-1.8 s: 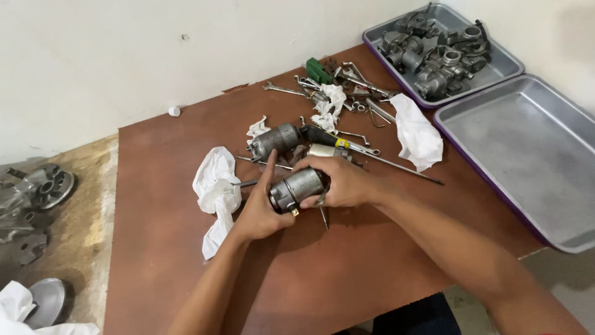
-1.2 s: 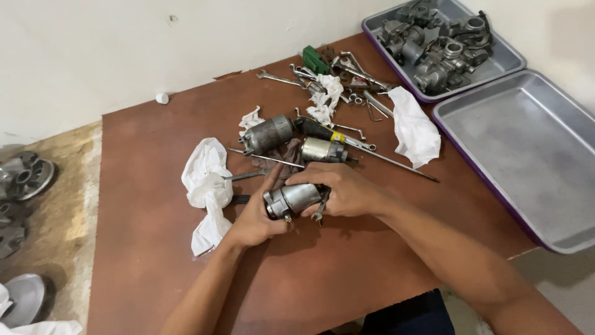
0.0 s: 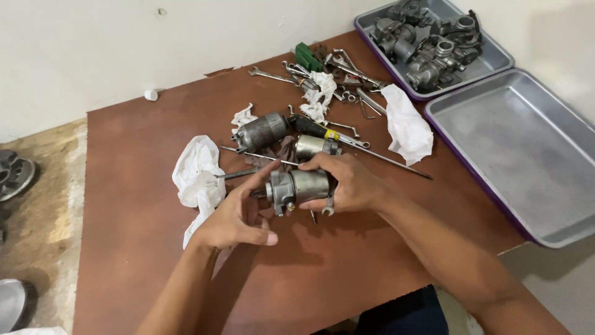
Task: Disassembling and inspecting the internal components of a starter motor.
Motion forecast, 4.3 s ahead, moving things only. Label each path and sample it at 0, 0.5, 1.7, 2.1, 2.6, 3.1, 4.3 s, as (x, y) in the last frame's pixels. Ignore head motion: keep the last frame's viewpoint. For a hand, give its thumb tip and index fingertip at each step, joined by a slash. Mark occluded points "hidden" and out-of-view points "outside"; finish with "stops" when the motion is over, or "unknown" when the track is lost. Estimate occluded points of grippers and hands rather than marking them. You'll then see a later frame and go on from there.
silver starter motor body with shaft: (310, 185) (305, 191) (313, 201) (319, 190) (310, 195) stops
starter motor end cap: (281, 192) (275, 196) (218, 207) (173, 197) (214, 208) (224, 212) (210, 217)
small open-end wrench: (330, 203) (322, 212) (340, 219) (342, 210) (329, 217) stops
left hand: (280, 246)/(280, 163) (273, 198)/(274, 174) (223, 193)/(217, 195) (146, 175)/(176, 181) (212, 190)/(219, 193) (215, 194)/(233, 199) (197, 194)/(225, 200)
right hand: (305, 209)/(304, 168) (298, 213)/(300, 177) (306, 225)/(296, 186) (308, 212)/(304, 176) (301, 211)/(297, 175) (300, 210)/(298, 176) (300, 212)/(295, 180)

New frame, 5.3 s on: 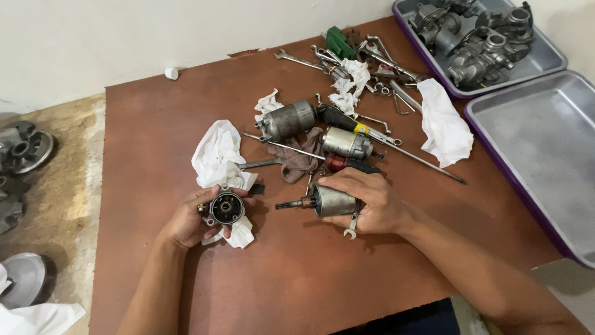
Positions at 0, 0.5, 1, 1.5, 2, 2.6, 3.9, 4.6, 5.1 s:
starter motor end cap: (225, 207) (229, 199) (230, 195) (233, 199) (231, 213) (230, 214) (235, 203) (241, 204) (250, 207)
left hand: (214, 183)/(242, 191) (215, 180)/(240, 183) (214, 178)/(237, 183) (218, 180)/(240, 184) (220, 191)/(246, 190) (218, 193)/(245, 192) (219, 183)/(243, 183) (231, 185)/(248, 188) (252, 197)/(253, 191)

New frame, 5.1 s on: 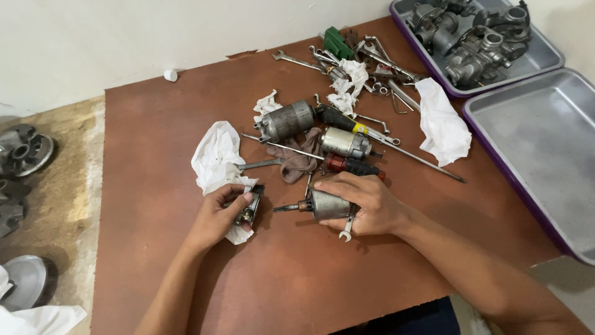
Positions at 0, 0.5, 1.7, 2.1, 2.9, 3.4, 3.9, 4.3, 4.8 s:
silver starter motor body with shaft: (330, 205) (329, 205) (313, 226) (315, 221) (315, 218) (294, 239) (275, 255) (281, 254) (275, 256)
small open-end wrench: (349, 224) (348, 225) (334, 244) (329, 243) (343, 236) (321, 256) (312, 284) (310, 284) (304, 285)
left hand: (251, 197)/(252, 191) (248, 194)/(252, 193) (232, 186)/(241, 178) (222, 184)/(231, 176) (193, 200)/(189, 185) (256, 245)/(246, 222) (244, 228)/(253, 211) (226, 217)/(242, 207) (253, 231)/(253, 211)
right hand: (320, 219)/(317, 189) (321, 219)/(316, 189) (309, 240)/(303, 209) (305, 239)/(308, 203) (332, 235)/(303, 195) (297, 268)/(292, 218) (296, 268)/(277, 254) (292, 274)/(278, 252) (287, 277)/(279, 255)

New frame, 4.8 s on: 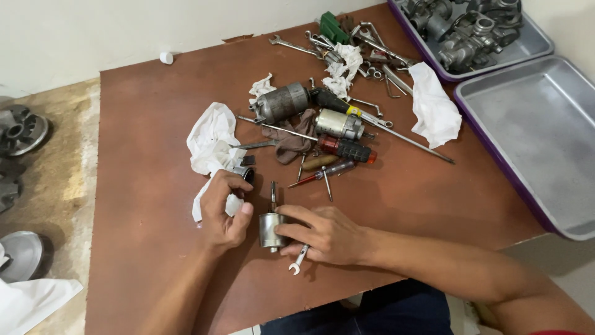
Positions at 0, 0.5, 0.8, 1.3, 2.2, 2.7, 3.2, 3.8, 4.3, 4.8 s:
silver starter motor body with shaft: (272, 230) (284, 230) (286, 230) (286, 231) (296, 230) (305, 230) (308, 231) (295, 229) (290, 229) (289, 229)
small open-end wrench: (300, 258) (309, 249) (312, 243) (313, 243) (326, 240) (333, 235) (335, 231) (326, 230) (293, 166) hidden
left hand: (251, 204)/(251, 186) (263, 214)/(261, 191) (263, 214)/(261, 192) (262, 212)/(260, 193) (264, 212)/(261, 196) (267, 216)/(262, 199) (290, 232)/(282, 208) (302, 249)/(290, 212) (297, 249)/(287, 212) (295, 249)/(285, 211)
right hand: (284, 250)/(277, 229) (289, 253)/(284, 218) (295, 258)/(295, 217) (295, 261)/(296, 219) (310, 260)/(316, 224) (317, 261)/(322, 223) (316, 256)/(325, 219) (314, 223)/(298, 211) (308, 163)/(308, 163) (258, 166)/(258, 157)

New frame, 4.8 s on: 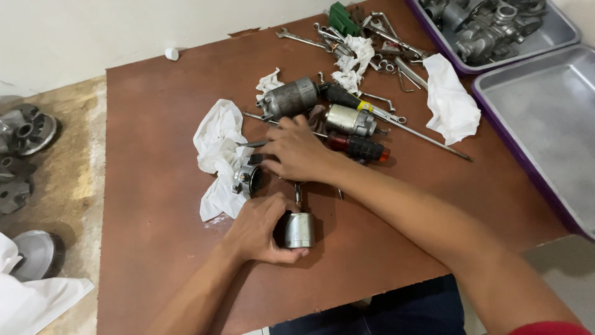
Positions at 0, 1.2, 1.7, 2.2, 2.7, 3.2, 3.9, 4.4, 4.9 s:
silver starter motor body with shaft: (298, 230) (299, 232) (297, 230) (292, 224) (292, 223) (290, 223) (291, 225) (294, 219) (294, 207)
black sandpaper strip: (257, 159) (299, 198) (301, 196) (309, 185) (305, 194) (308, 197) (326, 205) (329, 200) (331, 190)
left hand: (305, 251)/(295, 212) (303, 253)/(292, 216) (303, 252)/(293, 213) (293, 246)/(296, 204) (291, 245)/(294, 203) (293, 245)/(294, 202) (295, 248)/(293, 205) (302, 228)/(288, 204) (303, 218)/(278, 207)
right hand: (267, 163)/(266, 154) (326, 210)/(304, 198) (321, 214)/(297, 207) (334, 205)/(309, 191) (327, 216)/(301, 198) (326, 217)/(303, 205) (324, 214)/(325, 195) (324, 205)/(322, 198) (324, 196)/(324, 189)

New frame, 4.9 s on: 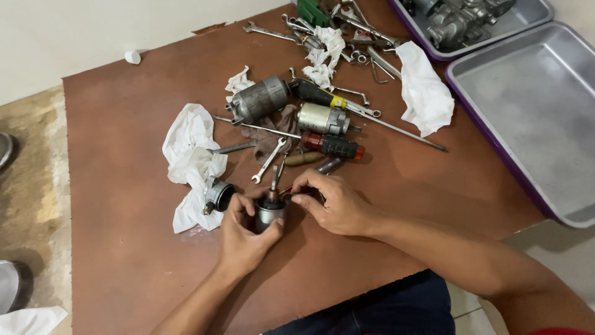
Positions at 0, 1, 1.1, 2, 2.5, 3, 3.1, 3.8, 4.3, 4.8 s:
black sandpaper strip: (302, 195) (302, 196) (302, 190) (310, 182) (310, 178) (316, 169) (318, 169) (310, 198) stops
left hand: (279, 223)/(252, 214) (286, 232)/(270, 193) (283, 232)/(269, 194) (282, 233)/(273, 198) (282, 232)/(274, 199) (281, 232)/(274, 198) (281, 232)/(274, 200) (282, 234)/(274, 203) stops
right hand: (298, 200)/(297, 193) (293, 201)/(290, 196) (293, 195)/(290, 187) (306, 178)/(306, 173) (309, 175)/(305, 170) (317, 168)/(313, 161) (318, 166)/(313, 159) (317, 169)/(310, 163) (319, 167)/(316, 165) (316, 170)/(313, 169)

